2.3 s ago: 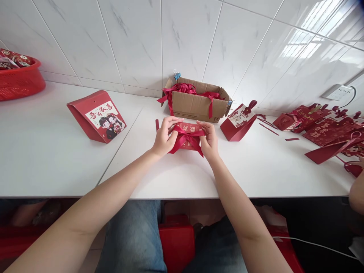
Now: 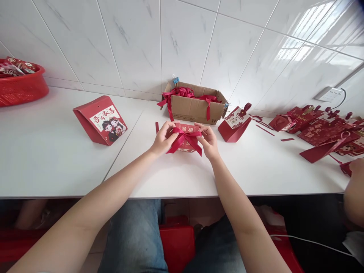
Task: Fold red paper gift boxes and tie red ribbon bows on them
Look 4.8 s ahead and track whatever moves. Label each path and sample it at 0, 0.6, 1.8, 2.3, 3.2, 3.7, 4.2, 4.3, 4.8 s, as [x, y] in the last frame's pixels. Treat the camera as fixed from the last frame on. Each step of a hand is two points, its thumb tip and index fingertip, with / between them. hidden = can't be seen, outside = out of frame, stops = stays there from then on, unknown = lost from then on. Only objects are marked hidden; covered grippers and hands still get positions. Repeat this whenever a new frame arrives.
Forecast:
small red gift box with ribbon bow: [185, 138] [185, 137] [186, 137] [189, 135] [187, 128] [191, 126] [188, 129] [193, 126] [205, 126]
left hand: [180, 133]/[176, 132] [177, 137]/[173, 133] [180, 148]/[178, 120] [183, 145]/[183, 124] [183, 140]/[182, 128] [182, 139]/[182, 131] [184, 145]/[182, 135] stops
right hand: [197, 135]/[200, 134] [198, 134]/[200, 129] [185, 144]/[187, 130] [191, 141]/[191, 131] [188, 139]/[190, 135] [190, 138]/[192, 134] [190, 139]/[193, 132] [190, 138]/[198, 128] [207, 133]/[219, 128]

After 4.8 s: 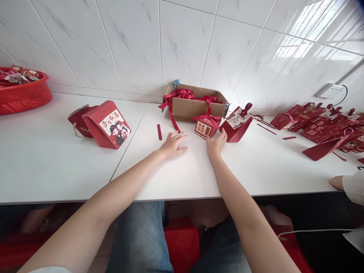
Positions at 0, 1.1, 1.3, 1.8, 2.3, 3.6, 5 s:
small red gift box with ribbon bow: [206, 127] [218, 131] stops
cardboard box of red ribbons: [196, 104] [192, 102] [192, 101] [190, 100] [189, 101] [188, 100] [190, 108]
dark red handle strap: hidden hidden hidden hidden hidden [213, 85] [178, 142]
left hand: [186, 147]/[186, 136] [184, 124]/[184, 119] [183, 126]/[185, 120] [182, 128]/[185, 121] [181, 128]/[186, 120] [180, 128]/[184, 117] [183, 131]/[182, 143]
right hand: [209, 135]/[220, 128] [198, 122]/[195, 119] [196, 116]/[194, 114] [203, 114]/[196, 112] [201, 107]/[199, 107] [213, 88]/[213, 87] [184, 139]/[184, 139]

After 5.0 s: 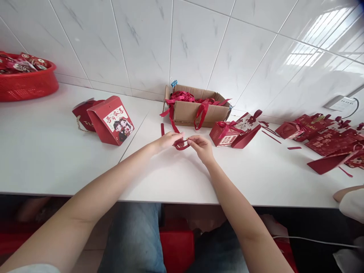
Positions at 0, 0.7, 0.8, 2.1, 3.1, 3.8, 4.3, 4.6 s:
dark red handle strap: [181, 143] [179, 142] [179, 142] [181, 139] [183, 154] [184, 150] [182, 157] [183, 157]
left hand: [187, 133]/[185, 144] [186, 143]/[185, 143] [186, 144]/[185, 144] [184, 143]/[183, 144] [184, 143]/[185, 144] [185, 142]/[184, 141] stops

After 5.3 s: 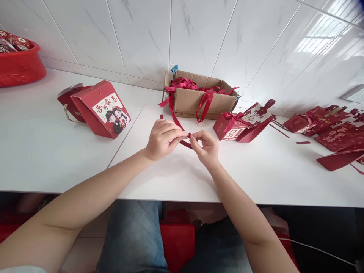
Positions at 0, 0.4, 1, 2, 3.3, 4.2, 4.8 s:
dark red handle strap: [185, 144] [186, 144] [183, 159] [188, 154] [189, 155] [193, 149] [187, 147]
left hand: [186, 135]/[186, 137] [187, 136]/[186, 138] [186, 135]/[182, 144] [185, 137]/[185, 141] [190, 138]/[188, 136] [191, 138]/[190, 139] [186, 137]/[186, 139]

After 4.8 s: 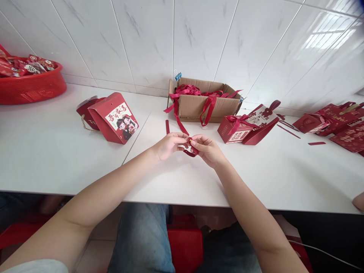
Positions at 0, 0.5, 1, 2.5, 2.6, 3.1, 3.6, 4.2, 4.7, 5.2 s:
dark red handle strap: [192, 151] [197, 149] [198, 148] [209, 144] [210, 145] hidden hidden hidden hidden [189, 134]
red gift box with cartoon couple: [115, 118] [115, 118] [121, 120] [188, 145] [188, 146] [189, 143] [193, 144] [194, 144] [199, 137] [200, 140]
left hand: [190, 141]/[191, 143] [185, 132]/[183, 136] [120, 112]/[99, 96] [189, 132]/[187, 129] [190, 133]/[188, 130] [191, 140]/[191, 137] [195, 149]/[188, 131] [203, 152]/[191, 135] [203, 150]/[199, 147] [186, 135]/[181, 135]
right hand: [192, 142]/[193, 141] [197, 140]/[198, 139] [198, 139]/[200, 139] [196, 139]/[196, 139] [197, 139]/[196, 139] [199, 138]/[199, 139] [200, 139]/[206, 142] [201, 140]/[207, 145] [208, 134]/[214, 139] [209, 136]/[215, 140]

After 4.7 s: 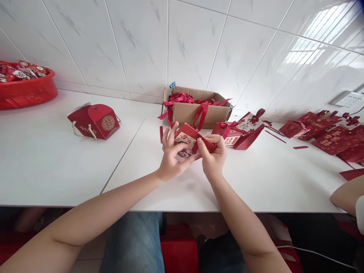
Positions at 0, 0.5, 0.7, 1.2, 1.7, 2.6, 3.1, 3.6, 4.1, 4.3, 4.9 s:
dark red handle strap: hidden [182, 140] [180, 142] [177, 137] [164, 159] [170, 154] [169, 150] [169, 150] [170, 149] stops
red gift box with cartoon couple: [192, 143] [192, 146] [191, 146] [189, 150] [178, 149] [183, 148] [183, 147] [187, 146] [189, 145] stops
left hand: [196, 155]/[192, 153] [180, 141]/[174, 141] [174, 137]/[166, 133] [167, 134]/[161, 125] [172, 138]/[167, 126] [179, 147]/[181, 144] [178, 155]/[184, 149] [178, 153]/[181, 148] stops
right hand: [200, 140]/[206, 145] [201, 141]/[207, 145] [194, 147]/[197, 149] [197, 144]/[202, 148] [177, 160]/[177, 166] [182, 154]/[182, 159] [183, 153]/[182, 155] [181, 152]/[185, 148] [182, 150]/[183, 148] stops

